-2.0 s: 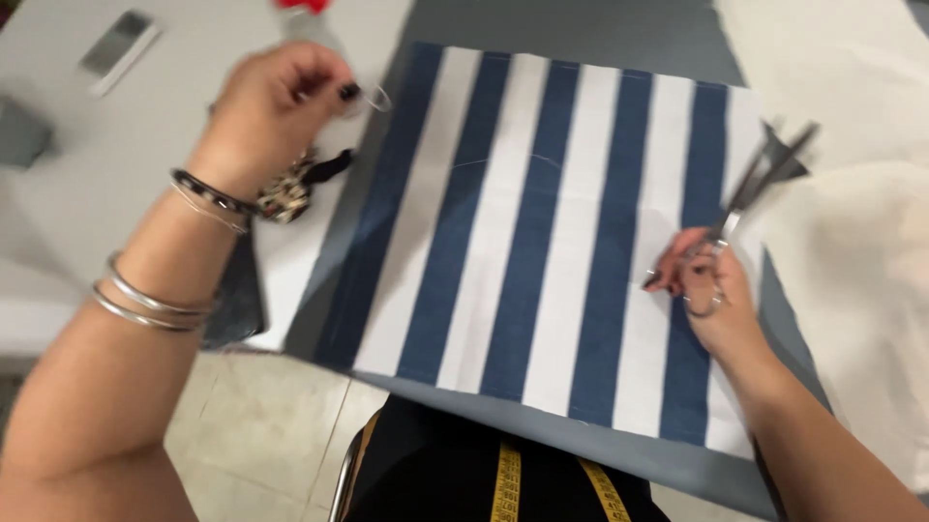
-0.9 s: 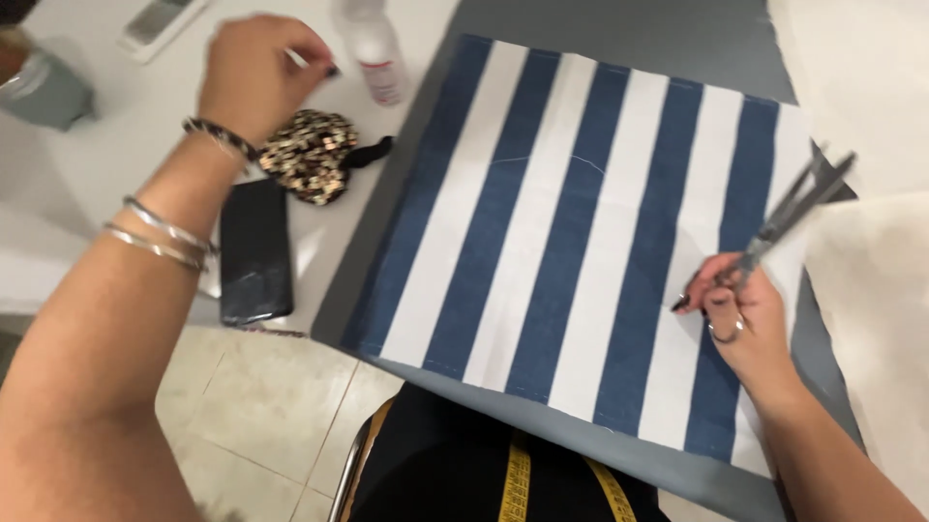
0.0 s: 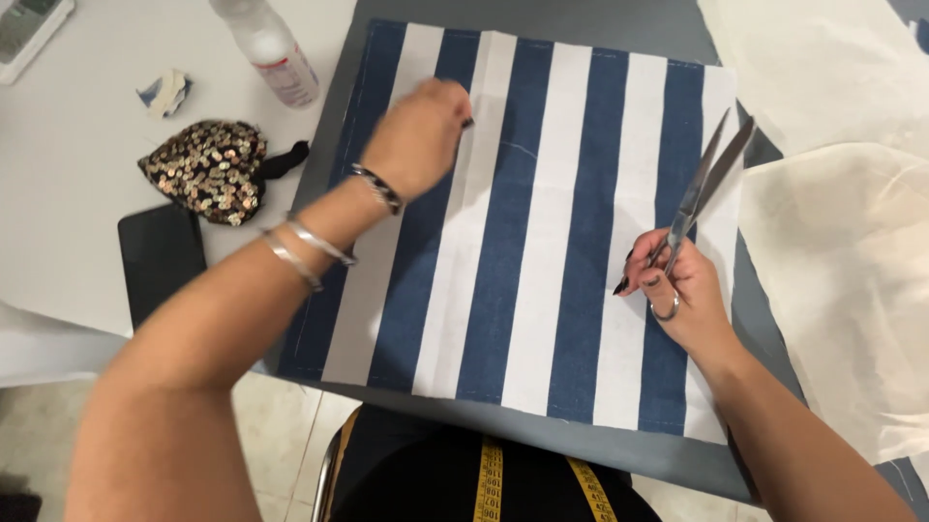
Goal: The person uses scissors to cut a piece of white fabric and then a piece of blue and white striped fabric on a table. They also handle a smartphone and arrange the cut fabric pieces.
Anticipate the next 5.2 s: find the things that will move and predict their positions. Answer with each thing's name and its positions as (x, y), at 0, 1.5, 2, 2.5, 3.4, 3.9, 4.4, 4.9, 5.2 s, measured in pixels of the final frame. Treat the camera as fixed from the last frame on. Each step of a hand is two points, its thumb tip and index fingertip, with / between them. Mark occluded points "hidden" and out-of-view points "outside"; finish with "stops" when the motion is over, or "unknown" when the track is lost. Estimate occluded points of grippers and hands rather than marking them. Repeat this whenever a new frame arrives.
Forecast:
white thread: (501, 144) (433, 114) hidden hidden hidden hidden hidden hidden hidden
left hand: (441, 119)/(458, 119) (396, 95)/(396, 95) unknown
right hand: (645, 268)/(634, 257) (642, 265)/(635, 259) (649, 265)/(637, 256) (642, 265)/(636, 251) (637, 272)/(630, 262) (637, 271)/(630, 258) (635, 278)/(629, 265) stops

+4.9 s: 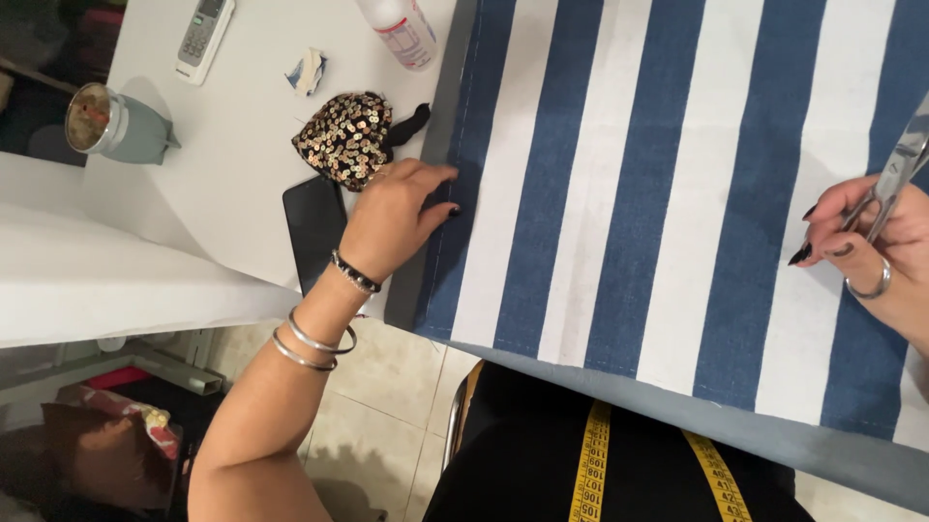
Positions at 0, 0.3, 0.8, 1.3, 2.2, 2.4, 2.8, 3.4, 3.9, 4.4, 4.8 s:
metal scissors: (900, 165) (894, 175) (893, 176) (895, 178) (893, 178) (891, 181) (890, 183) (886, 171) (884, 176) (877, 186) (873, 185)
left hand: (452, 208)/(450, 180) (447, 183)/(443, 166) (381, 147)/(376, 152) (467, 257)/(413, 191) (444, 202)/(437, 193) (412, 183)/(415, 168) (426, 184)/(416, 169) (430, 192)/(437, 182) (435, 210)/(433, 198) (416, 203)/(417, 181) (429, 217)/(415, 196)
right hand: (824, 234)/(813, 211) (822, 237)/(814, 214) (820, 242)/(813, 219) (814, 241)/(809, 216) (811, 235)/(809, 214) (817, 240)/(813, 216) (820, 241)/(811, 215) (813, 240)/(809, 221) (809, 239)/(807, 219) (805, 244)/(802, 222) (794, 241)/(801, 225)

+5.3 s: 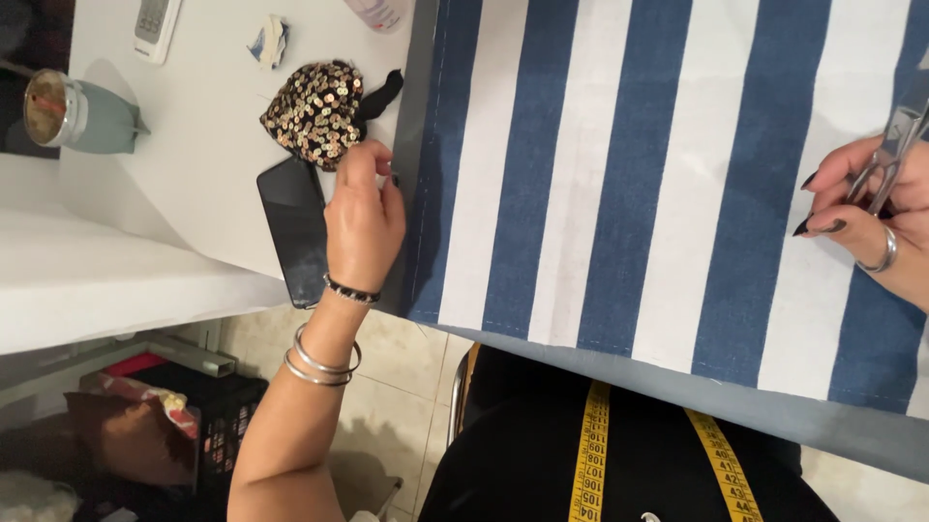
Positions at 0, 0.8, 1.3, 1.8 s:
metal scissors: (899, 135) (892, 140) (892, 139) (878, 175)
left hand: (383, 185)/(387, 159) (418, 199)/(402, 163) (353, 174)/(365, 155) (381, 205)/(384, 173)
right hand: (805, 199)/(815, 182) (803, 201)/(811, 181) (799, 203)/(811, 183) (813, 219)/(807, 193)

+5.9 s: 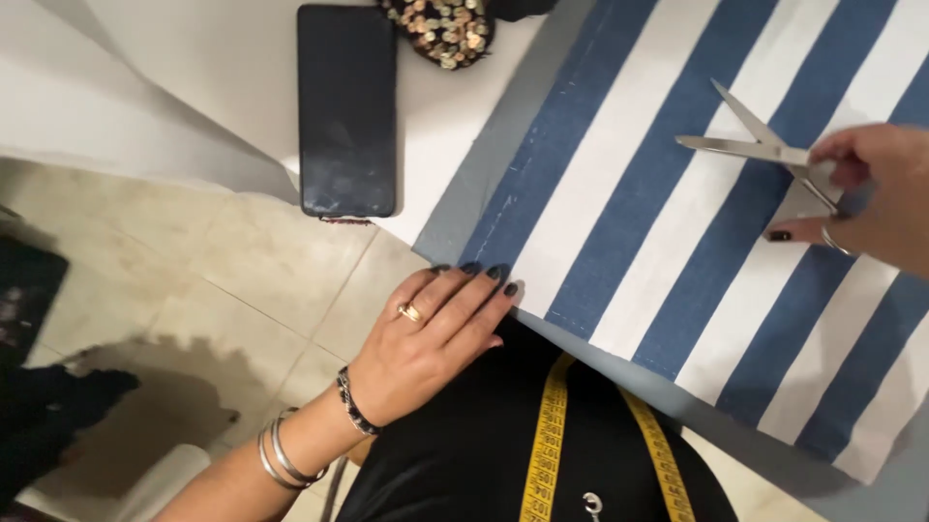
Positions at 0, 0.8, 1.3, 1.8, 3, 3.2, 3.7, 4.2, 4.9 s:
metal scissors: (781, 154) (730, 105) stops
left hand: (501, 330)/(507, 293) (459, 305)/(482, 276) (459, 315)/(486, 273) (454, 313)/(483, 272) (457, 321)/(485, 275) (459, 323)/(489, 280) (461, 322)/(490, 277) (452, 325)/(489, 282) (448, 322)/(486, 280)
right hand: (788, 240)/(819, 173) (523, 223)/(527, 220) (506, 232)/(504, 233) (514, 230)/(521, 234) (529, 214)/(505, 214) (568, 220)/(555, 198) (551, 244)/(539, 211) (556, 202)/(548, 143) (583, 251)/(539, 165)

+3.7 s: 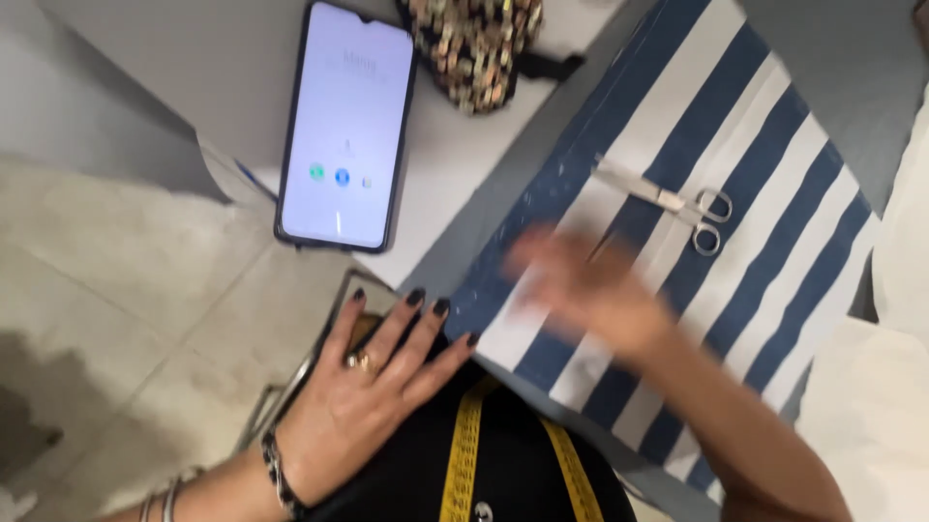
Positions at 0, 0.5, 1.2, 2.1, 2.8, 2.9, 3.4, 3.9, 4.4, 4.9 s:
metal scissors: (668, 200) (668, 200) (668, 200) (668, 200) (668, 200) (668, 200) (668, 200) (668, 200) (668, 200) (684, 181)
left hand: (427, 378)/(470, 337) (415, 380)/(467, 342) (414, 378)/(464, 340) (435, 341)/(405, 240) (479, 373)/(449, 294) (511, 428)/(497, 366) (503, 375)/(518, 364) (489, 351)/(506, 350) (490, 386)/(512, 372) (472, 355)/(524, 353)
right hand: (531, 308)/(530, 279) (533, 264)/(534, 206) (543, 308)/(516, 222) (626, 335)/(650, 259) (734, 380)/(732, 345) (733, 369)/(726, 341) (740, 403)/(752, 374) (597, 452)/(612, 429) (514, 437)/(532, 383) (660, 257)/(713, 206)

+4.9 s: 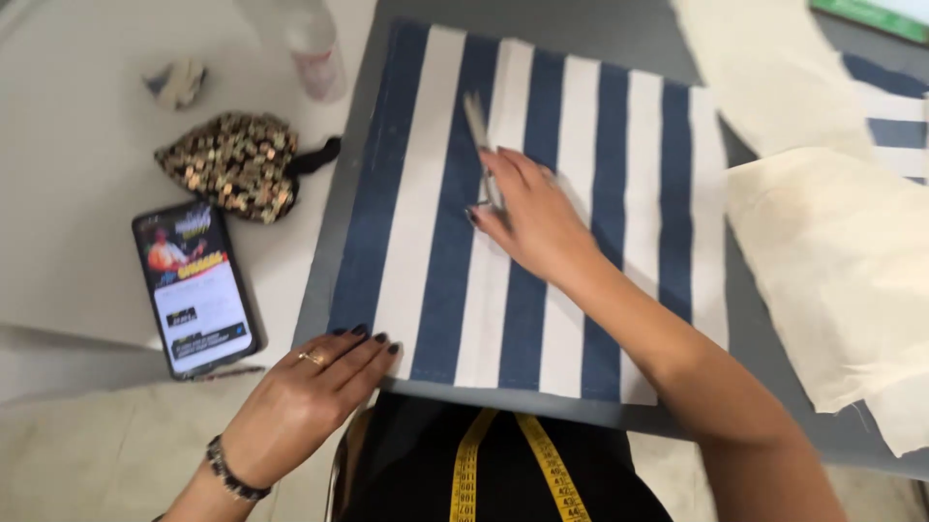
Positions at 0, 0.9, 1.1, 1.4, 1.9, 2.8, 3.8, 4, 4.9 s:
metal scissors: (483, 157) (773, 199) (819, 199) (858, 233) (823, 224) outside (764, 323) (776, 354) (801, 374)
blue and white striped fabric: (534, 225) (473, 190) (487, 114) (599, 242) (603, 265) (670, 82) (562, 227) stops
cream fabric piece: (839, 268) (839, 268) (839, 268) (839, 268) (839, 268) (839, 268) (839, 268) (839, 268) (918, 291)
left hand: (360, 378)/(394, 353) outside (803, 59)/(764, 79) (867, 336)/(863, 342) (515, 158)/(512, 122) (517, 43)/outside (364, 250)/(378, 255) (409, 308)/(486, 291) (533, 417)/(585, 366)
right hand: (474, 222)/(479, 164) (787, 204)/(779, 172) (825, 199)/(813, 175) (914, 203)/(833, 187) (804, 198)/(803, 199) outside (771, 360)/(763, 328) (788, 394)/(789, 347) outside

